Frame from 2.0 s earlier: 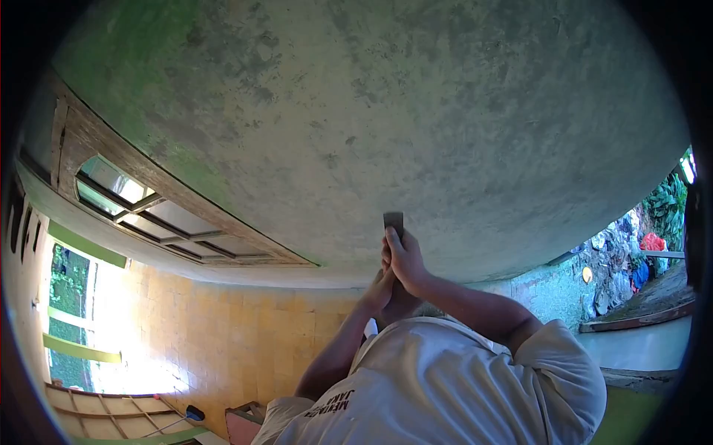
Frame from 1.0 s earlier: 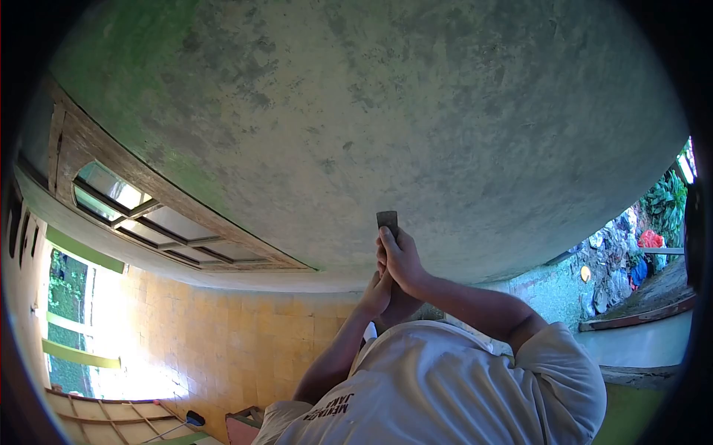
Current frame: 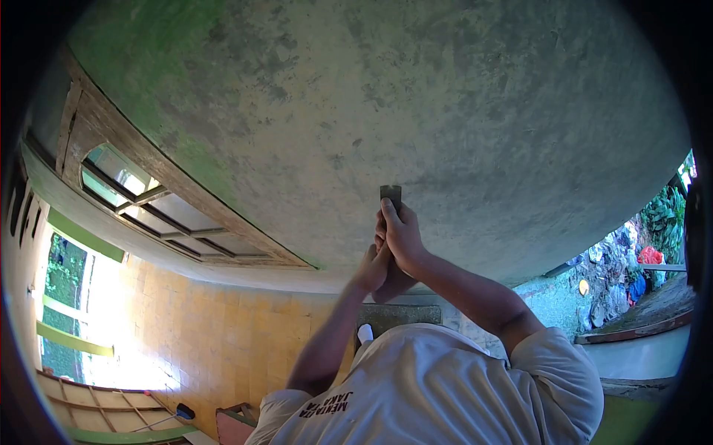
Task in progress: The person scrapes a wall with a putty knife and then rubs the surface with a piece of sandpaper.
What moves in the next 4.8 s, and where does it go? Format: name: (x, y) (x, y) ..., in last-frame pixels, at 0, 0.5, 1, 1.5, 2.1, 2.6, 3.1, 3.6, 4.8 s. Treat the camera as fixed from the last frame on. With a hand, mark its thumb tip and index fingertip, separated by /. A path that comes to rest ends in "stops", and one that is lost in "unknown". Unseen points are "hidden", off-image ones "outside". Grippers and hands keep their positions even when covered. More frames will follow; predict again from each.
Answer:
putty knife with green handle: (391, 205) (387, 204) (391, 200) (393, 198) (392, 192) (393, 207) (391, 207) (393, 214) (400, 226)
reddish-brown piece of sandpaper: (394, 284) (393, 284) (395, 280) (396, 279) (396, 275) (395, 288) (397, 288) (400, 293) (406, 301)
left hand: (386, 237)/(396, 248) (382, 240)/(391, 243) (385, 235)/(393, 241) (388, 234)/(397, 242) (388, 229)/(396, 234) (388, 240)/(397, 251) (387, 243)/(396, 252) (388, 249)/(397, 258) (399, 257)/(402, 257)
right hand: (385, 200)/(381, 216) (381, 205)/(377, 222) (384, 196)/(380, 213) (385, 197)/(381, 215) (385, 188)/(381, 206) (388, 203)/(383, 220) (385, 204)/(381, 222) (388, 210)/(385, 228) (394, 217)/(392, 235)

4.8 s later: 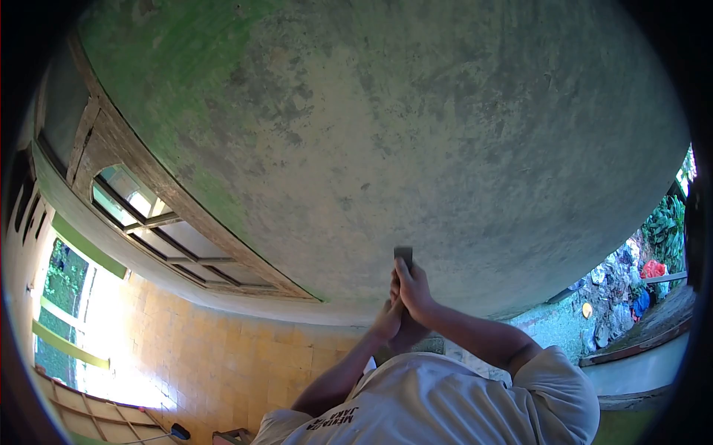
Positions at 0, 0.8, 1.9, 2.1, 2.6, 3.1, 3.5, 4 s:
putty knife with green handle: (403, 263) (395, 261) (390, 255) (392, 243) (387, 244) (388, 247) (398, 244) (402, 255)
reddish-brown piece of sandpaper: (409, 333) (406, 332) (393, 324) (395, 315) (391, 316) (392, 318) (393, 317) (396, 328)
left hand: (402, 291)/(405, 291) (394, 292)/(403, 300) (389, 283)/(393, 301) (392, 278)/(394, 295) (390, 280)/(390, 299) (391, 283)/(393, 302) (393, 279)/(395, 299) (397, 288)/(399, 305)
right hand: (398, 255)/(395, 271) (389, 259)/(387, 274) (383, 250)/(379, 267) (381, 238)/(377, 257) (378, 239)/(374, 261) (377, 242)/(374, 262) unknown

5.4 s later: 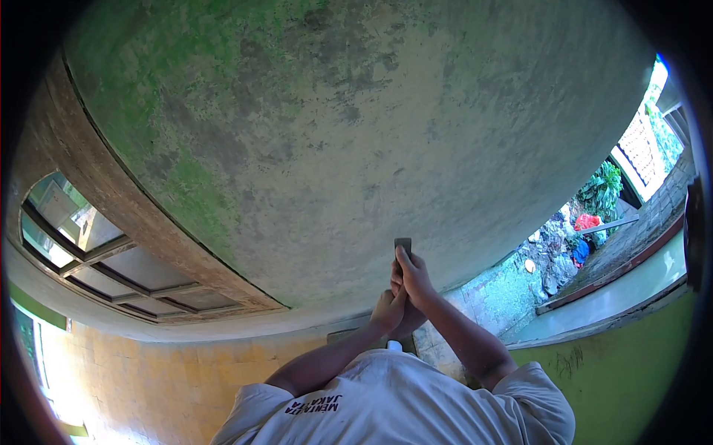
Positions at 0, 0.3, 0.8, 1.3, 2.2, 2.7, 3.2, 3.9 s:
putty knife with green handle: (403, 251) (407, 228) (406, 228) (405, 240) (406, 246) (404, 250) (402, 247) (400, 228)
reddish-brown piece of sandpaper: (409, 323) (410, 302) (413, 303) (415, 313) (412, 320) (411, 323) (411, 322) (405, 305)
left hand: (405, 282)/(404, 297) (406, 261)/(403, 278) (408, 266)/(405, 284) (409, 275)/(406, 294) (407, 277)/(404, 298) (407, 280)/(406, 300) (406, 280)/(407, 294) (402, 262)/(399, 281)
right hand: (399, 245)/(396, 264) (403, 223)/(398, 244) (403, 224)/(400, 246) (401, 235)/(398, 256) (402, 241)/(398, 262) (400, 244)/(398, 264) (398, 244)/(395, 265) (395, 222)/(393, 245)

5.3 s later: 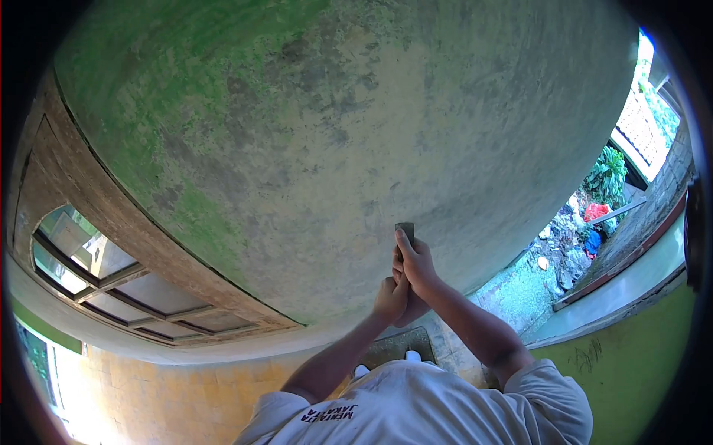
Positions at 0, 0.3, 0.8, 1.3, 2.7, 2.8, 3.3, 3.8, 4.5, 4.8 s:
putty knife with green handle: (405, 237) (411, 263) (410, 258) (410, 260) (417, 300) (421, 297) (458, 261) (473, 250) (485, 262) (493, 260)
reddish-brown piece of sandpaper: (414, 310) (423, 331) (421, 327) (426, 325) (422, 355) (422, 358) (406, 344) (399, 353) (399, 348) (398, 347)
left hand: (407, 273)/(405, 291) (413, 289)/(409, 306) (408, 285)/(412, 293) (412, 288)/(418, 293) (390, 307)/(421, 303) (388, 307)/(422, 302) (358, 325)/(389, 325) (357, 338)/(374, 343) (373, 331)/(378, 342) (377, 332)/(375, 345)
right hand: (400, 232)/(399, 254) (407, 257)/(407, 277) (407, 252)/(405, 270) (408, 256)/(408, 273) (430, 322)/(414, 320) (430, 323)/(416, 318) (438, 280)/(450, 267) (449, 252)/(458, 248) (463, 264)/(473, 259) (476, 269)/(485, 263)

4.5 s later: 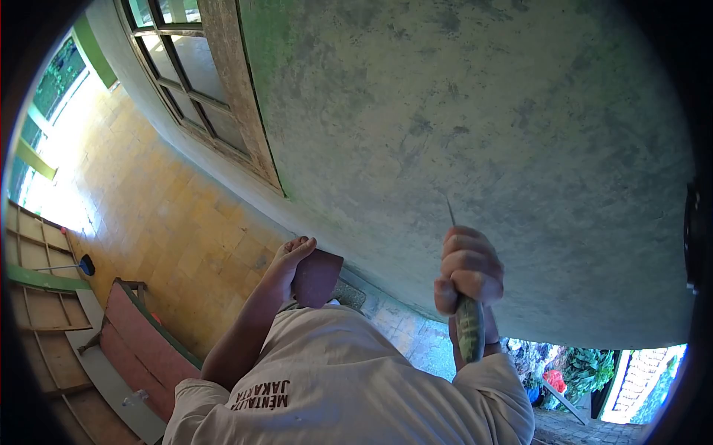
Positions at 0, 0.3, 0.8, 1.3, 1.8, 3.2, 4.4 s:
putty knife with green handle: (466, 287) (475, 293) (467, 252) (471, 264) (481, 270) (471, 251) (467, 244)
right hand: (445, 260)/(459, 271) (452, 278)/(464, 287) (449, 228)/(461, 242) (447, 246)/(462, 258) (459, 238)/(469, 252) (450, 226)/(460, 239) (449, 221)/(455, 230)

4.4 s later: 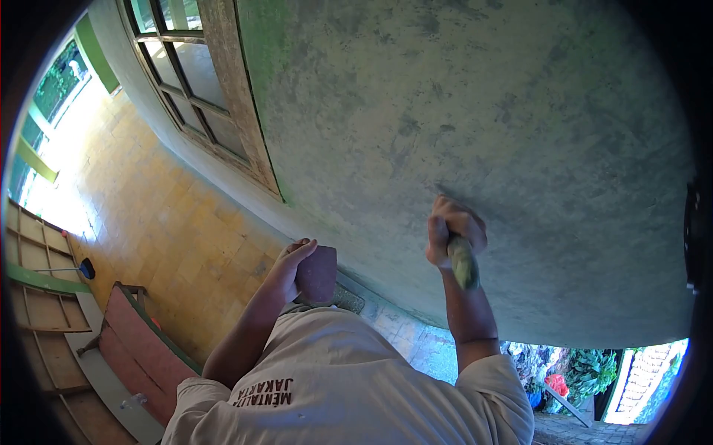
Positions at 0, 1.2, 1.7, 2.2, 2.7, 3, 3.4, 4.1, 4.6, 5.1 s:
putty knife with green handle: (457, 239) (462, 261) (466, 232) (457, 253) (465, 276) (486, 293) (482, 267) (486, 266) (479, 251) (485, 251)
left hand: (314, 238)/(309, 250) (311, 242)/(306, 253) (315, 243)/(311, 254) (314, 247)/(310, 257) (313, 244)/(309, 254) (317, 242)/(313, 253) (321, 243)/(317, 253) (323, 241)/(321, 251) (330, 241)/(327, 252) (327, 246)/(324, 255)
right hand: (438, 217)/(444, 227) (436, 234)/(447, 248) (440, 207)/(446, 225) (436, 246)/(444, 247) (450, 256)/(453, 256) (476, 267)/(477, 267) (466, 264)/(473, 251) (470, 249)/(473, 250) (463, 235)/(468, 237) (469, 240)/(472, 245)

